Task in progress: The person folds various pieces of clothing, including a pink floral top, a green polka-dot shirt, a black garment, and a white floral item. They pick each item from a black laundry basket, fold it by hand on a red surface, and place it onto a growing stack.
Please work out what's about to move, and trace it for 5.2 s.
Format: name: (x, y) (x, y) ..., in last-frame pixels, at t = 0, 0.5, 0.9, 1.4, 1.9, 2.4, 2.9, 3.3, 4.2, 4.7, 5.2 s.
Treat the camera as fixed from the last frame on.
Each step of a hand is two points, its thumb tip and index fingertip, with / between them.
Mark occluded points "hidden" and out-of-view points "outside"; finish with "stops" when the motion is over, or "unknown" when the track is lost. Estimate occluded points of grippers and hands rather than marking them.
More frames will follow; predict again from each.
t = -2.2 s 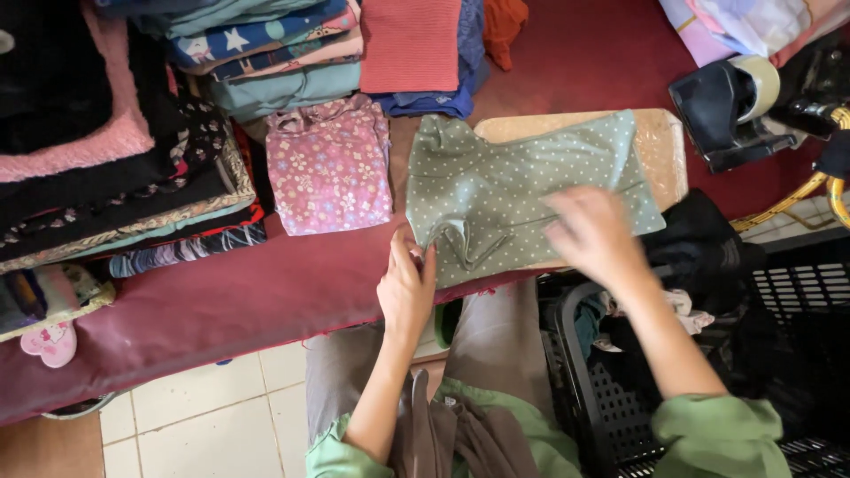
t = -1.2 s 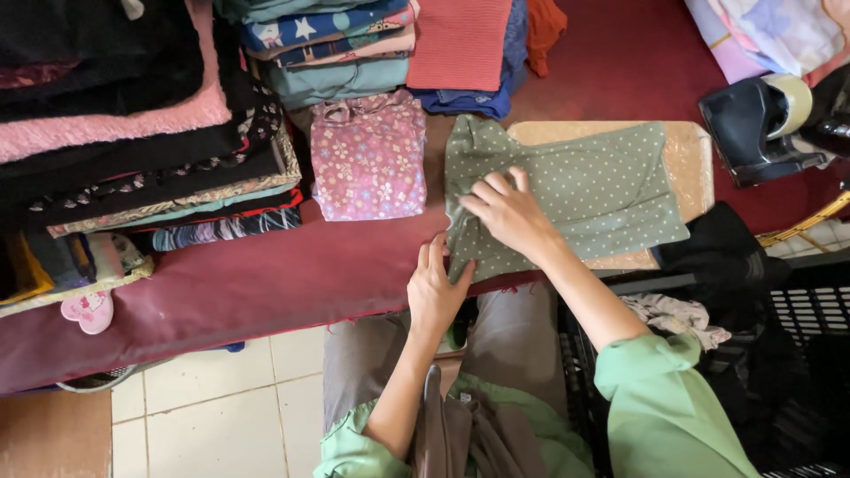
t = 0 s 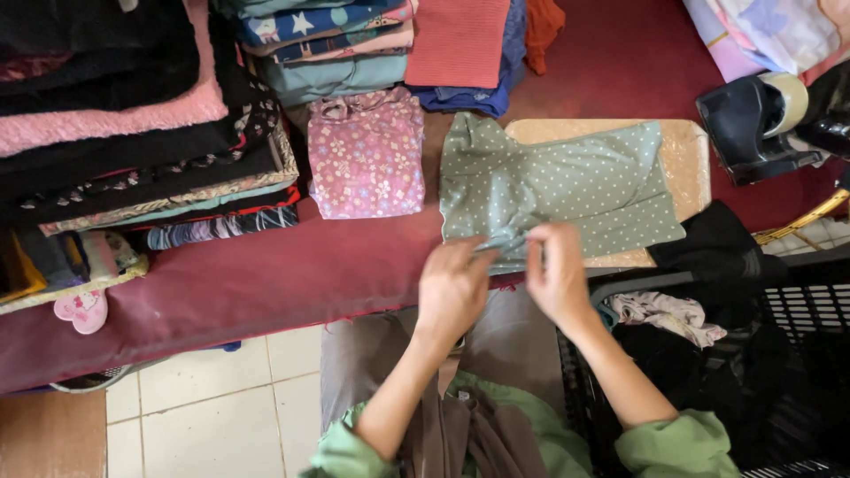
green polka-dot shirt: (551, 190) (552, 184) (550, 189) (567, 206) (572, 196) (566, 209) (563, 207) (527, 253) (482, 254) (465, 244) (352, 147)
left hand: (480, 267)/(489, 249) (513, 267)/(514, 221) (478, 149)/(441, 114) (471, 202)/(479, 182) (486, 219)/(489, 205) (472, 212)/(463, 191) (444, 239)/(444, 215) (433, 274)/(429, 231) (432, 266)/(423, 264) (429, 228)/(420, 212) (354, 151)/(329, 117)
right hand: (539, 237)/(541, 231) (595, 211)/(629, 166) (649, 160)/(642, 110) (666, 169)/(673, 166) (506, 238)/(520, 196) (526, 202)/(538, 177) (479, 262)/(480, 210) (546, 256)/(510, 244) (548, 240)/(572, 226) (508, 248)/(519, 225) (385, 153)/(402, 116)

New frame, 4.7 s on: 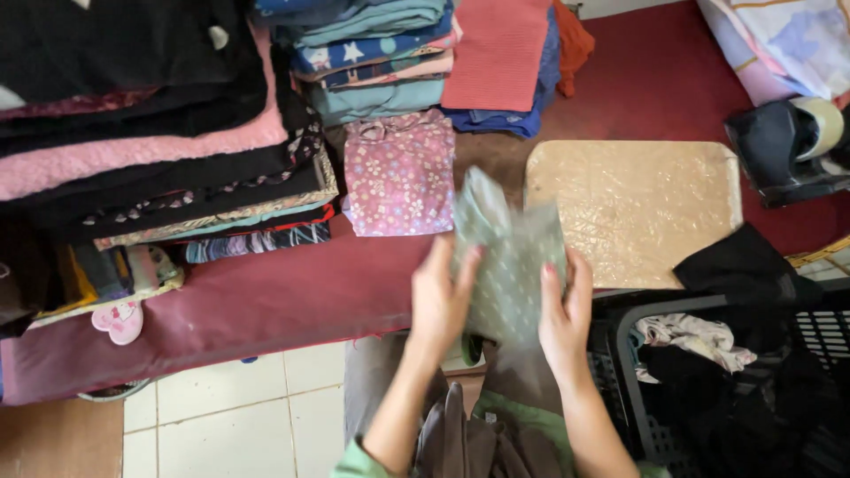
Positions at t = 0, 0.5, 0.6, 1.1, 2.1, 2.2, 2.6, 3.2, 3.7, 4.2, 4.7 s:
green polka-dot shirt: (509, 266) (398, 168) (404, 168) (413, 173) (404, 187) stops
small black garment: hidden hidden hidden hidden (637, 374) (647, 374) outside (555, 268) (525, 257) (518, 263) (544, 311)
left hand: (476, 249)/(466, 233) (399, 171)/(377, 139) (418, 174)/(391, 135) (426, 176)/(394, 151) (473, 305)/(479, 281) (490, 304)/(496, 280) (522, 321)/(531, 298) (471, 280)/(456, 259) (489, 342)/(480, 336) (451, 320)/(458, 313) (475, 293)/(409, 258)
right hand: (549, 270)/(559, 247) (427, 173)/(445, 139) (435, 174)/(451, 141) (467, 262)/(478, 242) (622, 391)/(631, 394) (646, 398)/(641, 392) outside (675, 235)/(676, 218) (522, 318)/(541, 305) (533, 328)/(529, 309) (640, 280)/(588, 273)

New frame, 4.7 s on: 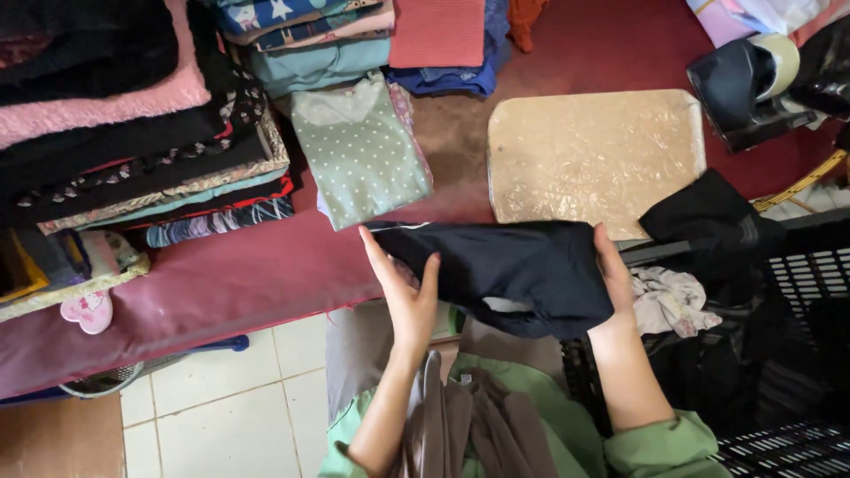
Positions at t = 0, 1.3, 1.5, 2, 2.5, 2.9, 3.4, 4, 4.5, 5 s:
small black garment: (505, 270) (481, 274) (516, 255) (480, 233) (427, 232) (503, 256) (567, 258) (572, 178) (493, 184) (487, 222)
left hand: (436, 257)/(366, 227) (428, 277)/(445, 253) (436, 284)/(447, 270) (406, 280)/(419, 220) (359, 258)/(348, 182) (374, 249)/(378, 236) (475, 260)/(474, 250) (508, 100)/(476, 130) (423, 214)/(411, 214) (404, 291)/(406, 272)
right hand: (599, 231)/(549, 229) (550, 250)/(518, 239) (607, 235)/(559, 198) (617, 202)/(572, 189) (508, 280)/(509, 265) (629, 247)/(557, 231) (611, 232)/(580, 226) (701, 119)/(708, 157) (561, 242)/(553, 240) (519, 334)/(521, 328)

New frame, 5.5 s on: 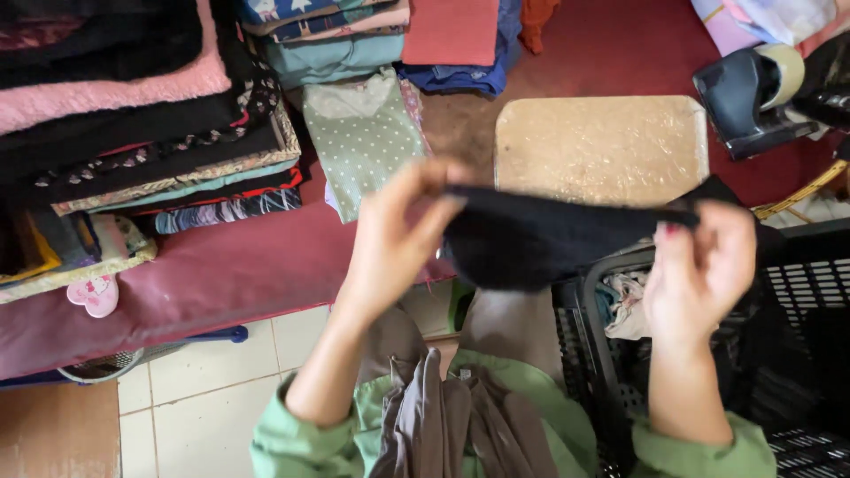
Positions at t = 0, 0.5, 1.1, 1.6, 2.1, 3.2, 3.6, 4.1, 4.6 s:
small black garment: (538, 236) (600, 179) (519, 212) (518, 207) outside (476, 8) stops
white floral garment: (627, 305) (627, 305) (627, 305) (627, 305) (627, 305) (627, 305) (627, 305) (627, 305) (733, 275)
teal cloth: (603, 303) (603, 303) (603, 303) (603, 303) (603, 303) (603, 303) (609, 314) (715, 409) (715, 409)
left hand: (456, 208)/(459, 177) (484, 168)/(479, 141) (473, 179)/(469, 164) (501, 203)/(480, 204) outside (668, 267)/(688, 225) (656, 266)/(673, 233) (652, 265)/(668, 237) (648, 262)/(662, 235)
right hand: (668, 230)/(693, 223) (706, 182)/(725, 180) (583, 193)/(585, 194) (544, 212)/(557, 210) outside (649, 365)/(657, 346) (634, 340)/(632, 336) (624, 347)/(620, 337) (662, 318)/(713, 322)

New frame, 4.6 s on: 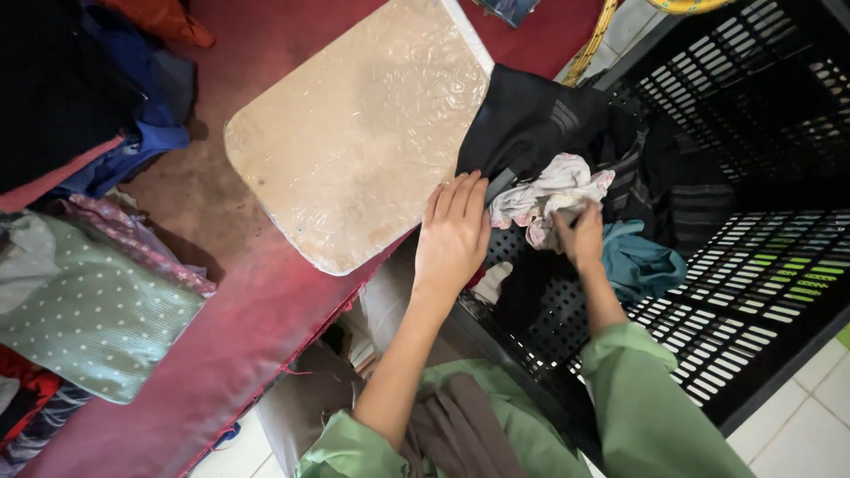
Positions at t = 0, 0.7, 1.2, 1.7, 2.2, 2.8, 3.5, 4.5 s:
white floral garment: (551, 197) (481, 304) (425, 347) (356, 431) (204, 101) (313, 225) (303, 252) (323, 293)
left hand: (484, 212)/(480, 180) (473, 318)/(467, 284) (355, 400)/(347, 386) outside unknown
right hand: (552, 215)/(593, 192) (468, 392)/(458, 367) outside/(398, 471) (449, 427)/(447, 393) outside (398, 273)/(384, 254) (348, 347)/(346, 340) (403, 296)/(391, 282)

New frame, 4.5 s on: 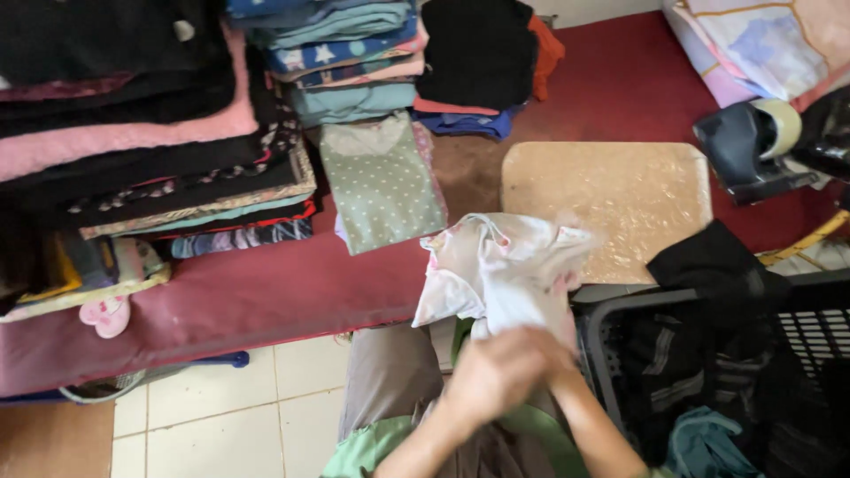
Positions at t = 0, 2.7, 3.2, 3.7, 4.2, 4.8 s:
white floral garment: (507, 276) (408, 381) (473, 336) (422, 322) (437, 323) (436, 323)
right hand: (533, 322)/(530, 306) (540, 408)/(512, 392) (672, 320)/(656, 300) (516, 308)/(513, 297) (377, 311)/(374, 291) (387, 309)/(386, 303)

